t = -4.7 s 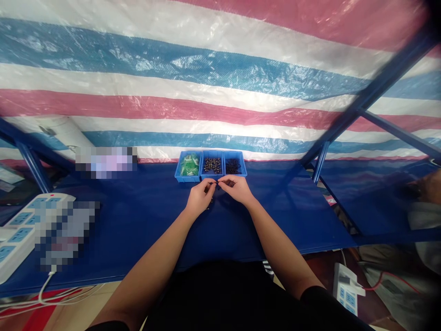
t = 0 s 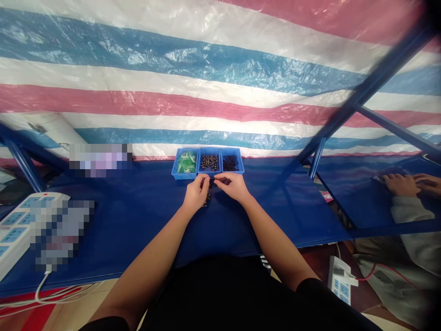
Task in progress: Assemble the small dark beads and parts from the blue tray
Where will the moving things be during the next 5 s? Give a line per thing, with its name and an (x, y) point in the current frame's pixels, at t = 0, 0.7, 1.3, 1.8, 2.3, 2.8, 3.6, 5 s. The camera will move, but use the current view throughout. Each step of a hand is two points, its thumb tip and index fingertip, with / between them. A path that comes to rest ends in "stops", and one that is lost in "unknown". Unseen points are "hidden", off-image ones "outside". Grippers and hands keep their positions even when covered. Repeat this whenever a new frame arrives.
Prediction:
right hand: (217, 181)/(215, 177) (217, 181)/(214, 177) (217, 180)/(215, 175) (217, 181)/(215, 178) (232, 167)/(233, 158) (217, 187)/(216, 186) (218, 180)/(217, 179) (217, 181)/(215, 178)

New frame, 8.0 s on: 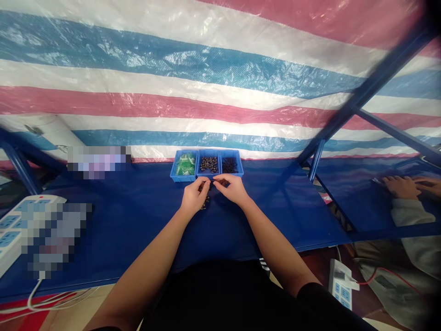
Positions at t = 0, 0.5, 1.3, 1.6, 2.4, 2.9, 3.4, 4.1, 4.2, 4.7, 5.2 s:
right hand: (216, 183)/(213, 179) (216, 183)/(213, 179) (215, 183)/(212, 180) (216, 183)/(213, 181) (225, 175)/(223, 175) (213, 192)/(212, 190) (216, 182)/(217, 182) (217, 183)/(214, 180) stops

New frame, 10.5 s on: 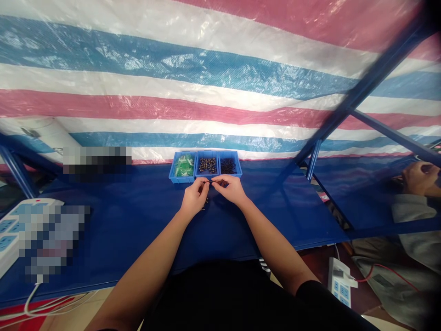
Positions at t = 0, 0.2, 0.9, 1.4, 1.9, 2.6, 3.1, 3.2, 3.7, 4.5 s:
left hand: (209, 185)/(209, 182) (209, 185)/(210, 186) (210, 186)/(210, 182) (208, 183)/(208, 181) (207, 183)/(208, 180) (199, 181)/(200, 179) (205, 183)/(206, 182) (208, 185)/(209, 183) (212, 187)/(212, 183) (208, 183)/(209, 181)

